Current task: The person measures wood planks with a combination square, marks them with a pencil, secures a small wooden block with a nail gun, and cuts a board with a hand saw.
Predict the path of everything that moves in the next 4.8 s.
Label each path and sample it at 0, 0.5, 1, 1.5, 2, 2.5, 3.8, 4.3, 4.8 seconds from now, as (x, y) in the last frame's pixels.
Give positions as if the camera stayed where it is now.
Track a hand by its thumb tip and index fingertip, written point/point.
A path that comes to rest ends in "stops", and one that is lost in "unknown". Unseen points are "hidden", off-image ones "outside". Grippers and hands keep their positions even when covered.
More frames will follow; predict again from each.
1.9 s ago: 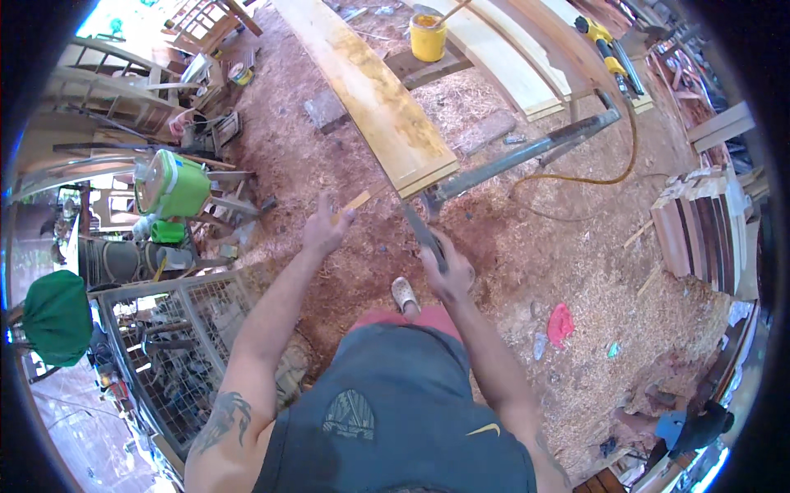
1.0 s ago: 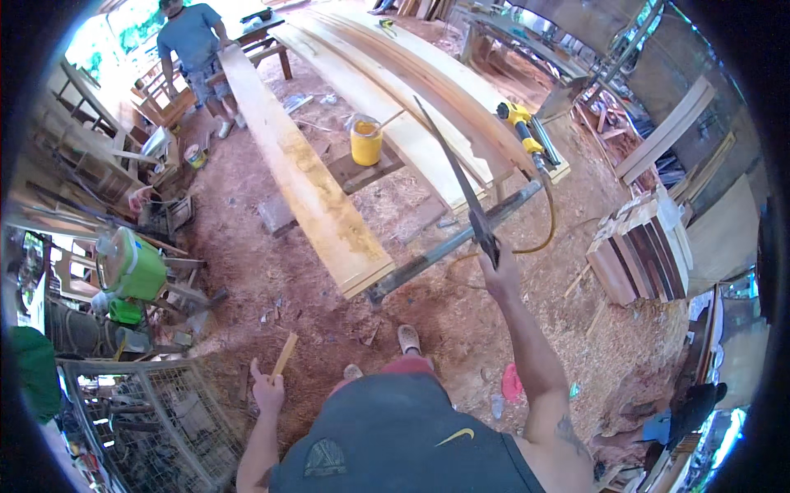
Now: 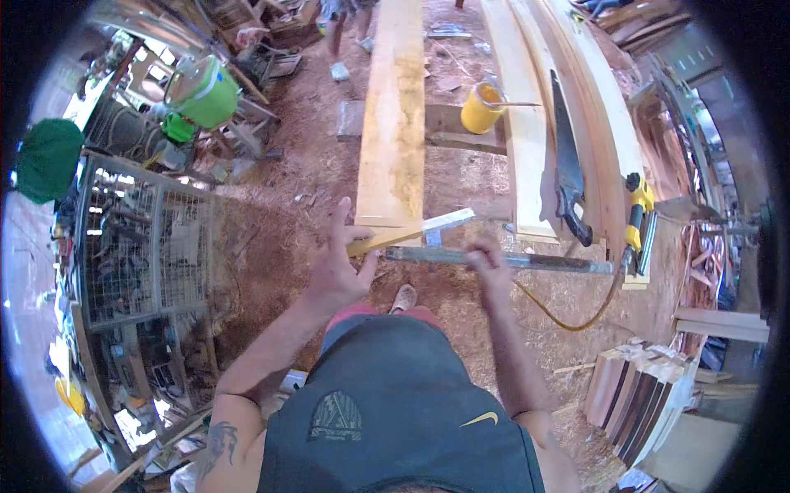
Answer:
thin orange-brown wooden strip: (411, 230) (488, 232) (466, 201) (456, 197) (446, 202) (429, 211) (453, 206) (431, 199) (352, 196)
left hand: (373, 249)/(343, 197) (419, 238)/(430, 190) (333, 196)/(446, 208) (337, 207)/(444, 211) (359, 202)/(449, 207) (363, 201)/(450, 205) (377, 257)/(391, 214) (378, 255)/(392, 253) (303, 252)/(319, 254)
right hand: (475, 247)/(476, 235) (454, 238)/(452, 219) (452, 236)/(452, 213) (454, 239)/(447, 214) (443, 241)/(437, 224) (430, 255)/(423, 235) (442, 239)/(436, 224) (436, 230)/(429, 212) (501, 102)/(516, 99)

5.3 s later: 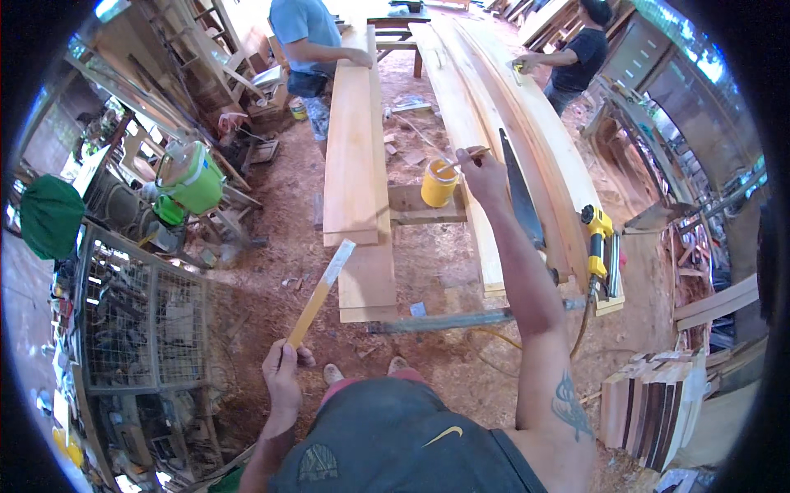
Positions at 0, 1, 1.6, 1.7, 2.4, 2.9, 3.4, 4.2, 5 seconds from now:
thin orange-brown wooden strip: (320, 293) (347, 290) (346, 291) (347, 291) (352, 293) (349, 280) (322, 259) (298, 260) (310, 266)
pale wooden glue spreader stick: (462, 160) (481, 188) (479, 191) (483, 192) (474, 197) (506, 187) (510, 220) (306, 319) (352, 302)
left hand: (286, 340)/(300, 343) (306, 328)/(318, 330) (308, 329)/(319, 332) (309, 327)/(320, 331) (312, 329)/(323, 333) (310, 317)/(324, 323) (288, 296)/(302, 298) (262, 291)/(274, 296) (267, 297)/(280, 303)
right hand: (457, 148)/(464, 153) (485, 185)/(485, 185) (489, 196)/(488, 187) (493, 197)/(491, 187) (487, 209)/(481, 198) (550, 205)/(545, 193) (487, 281)/(492, 268) (380, 362)/(376, 345) (413, 354)/(413, 337)

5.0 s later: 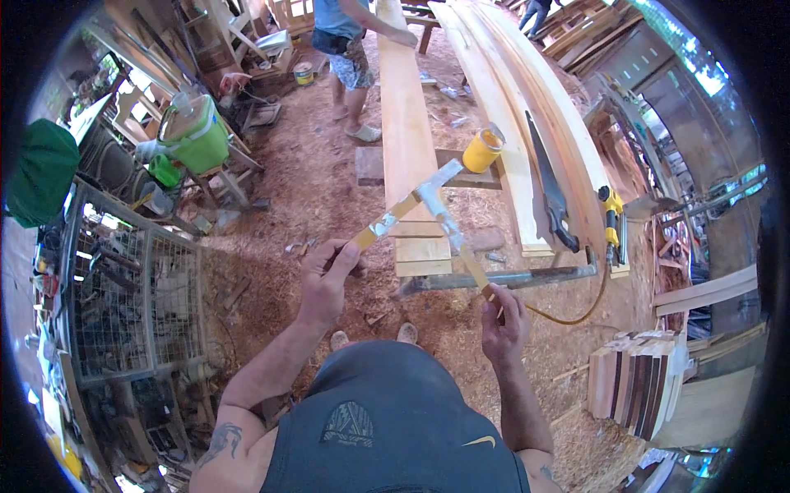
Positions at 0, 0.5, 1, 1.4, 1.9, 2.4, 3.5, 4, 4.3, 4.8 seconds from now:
thin orange-brown wooden strip: (402, 208) (406, 205) (410, 214) (415, 223) (418, 211) (418, 219) (408, 215) stops
pale wooden glue spreader stick: (458, 243) (422, 271) (462, 243) (461, 241) (417, 270) (459, 243) (454, 247) (461, 241) (453, 248) (474, 229)
left hand: (349, 241)/(359, 249) (351, 243)/(361, 248) (353, 252)/(363, 257) (362, 258)/(371, 259) (362, 250)/(372, 255) (362, 254)/(371, 258) (353, 250)/(366, 256) stops
right hand: (487, 300)/(492, 282) (467, 318)/(469, 300) (483, 305)/(488, 288) (484, 299)/(490, 282) (461, 321)/(464, 304) (487, 303)/(494, 286) (482, 306)/(484, 289) (490, 304)/(494, 288) (488, 302)/(492, 287) (496, 291)/(500, 276)

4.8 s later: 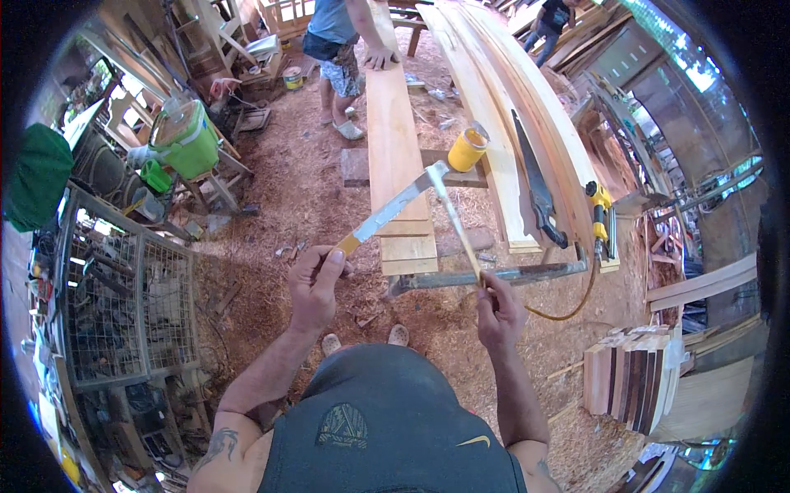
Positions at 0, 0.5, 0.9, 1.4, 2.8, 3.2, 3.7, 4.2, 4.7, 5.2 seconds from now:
pale wooden glue spreader stick: (458, 227) (454, 222) (439, 234) (439, 236) (475, 221) (456, 232) (413, 249) (439, 261) (469, 235) (456, 212)
right hand: (481, 288)/(484, 273) (480, 288)/(483, 274) (471, 299)/(474, 283) (471, 296)/(476, 280) (492, 286)/(498, 273) (483, 289)/(488, 275) (452, 310)/(459, 291) (469, 315)/(475, 298) (504, 293)/(508, 278) (478, 286)/(485, 270)

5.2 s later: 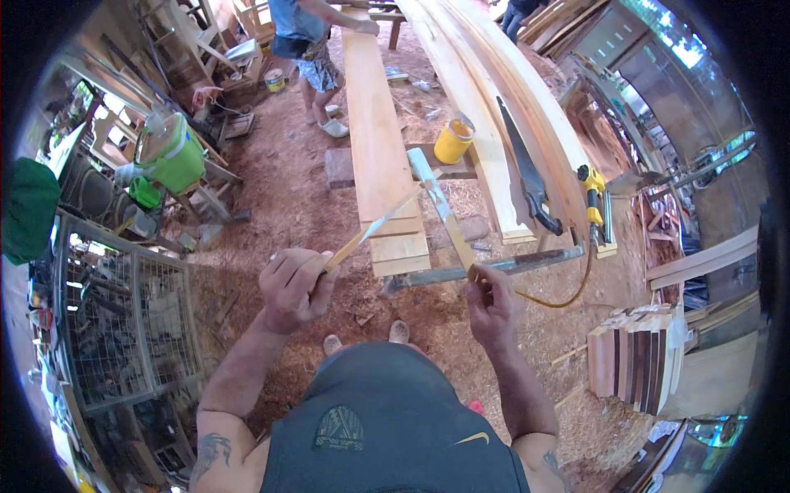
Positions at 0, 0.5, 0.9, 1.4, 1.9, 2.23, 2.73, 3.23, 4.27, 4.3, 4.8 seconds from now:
thin orange-brown wooden strip: (374, 227) (376, 213) (377, 213) (378, 213) (378, 210) (377, 211) (376, 212) (375, 215) (377, 204) (377, 204) (373, 213)
pale wooden glue spreader stick: (444, 210) (466, 215) (417, 259) (464, 206) (416, 242) (478, 208) (486, 200) (467, 208) (392, 266) (387, 269) (458, 214)
right hand: (472, 285)/(478, 268) (487, 281)/(477, 270) (458, 309)/(446, 303) (496, 271)/(497, 258) (477, 292)/(475, 277) (502, 270)/(508, 255) (507, 270)/(514, 255) (502, 276)/(506, 261) (454, 315)/(453, 301) (452, 317)/(451, 302) (488, 276)/(494, 261)

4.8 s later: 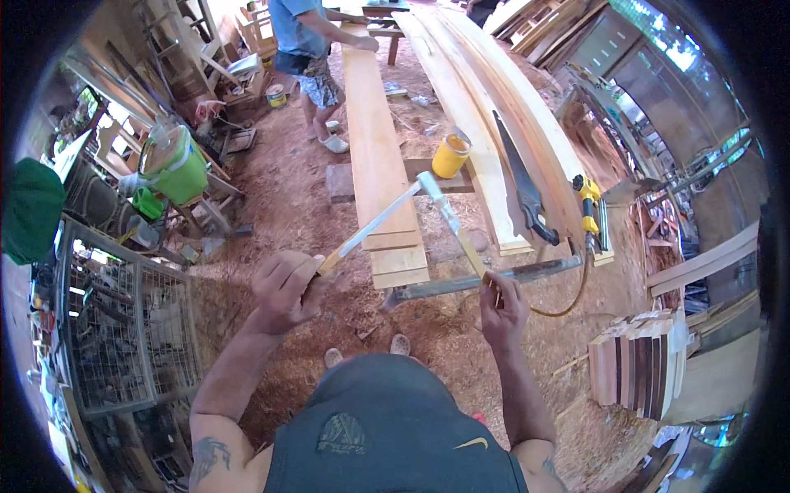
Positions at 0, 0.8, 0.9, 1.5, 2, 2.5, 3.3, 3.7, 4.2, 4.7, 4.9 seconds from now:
thin orange-brown wooden strip: (372, 226) (351, 254) (354, 259) (349, 234) (399, 225) (418, 219) (405, 252) (401, 250) stops
pale wooden glue spreader stick: (454, 226) (479, 158) (476, 154) (481, 149) stops
left hand: (325, 265)/(320, 258) (312, 296)/(317, 299) (313, 300)/(320, 302) (342, 290)/(358, 290) (396, 274)/(412, 275) (404, 278)/(413, 282) (356, 256)/(350, 252) (362, 256)/(355, 255) stops
right hand: (485, 286)/(490, 271) (497, 167)/(499, 169) (491, 156)/(493, 158) (421, 210)/(418, 205) (418, 275)/(408, 266) (431, 262)/(430, 257) (447, 247)/(444, 239) (442, 244)/(440, 236) stops

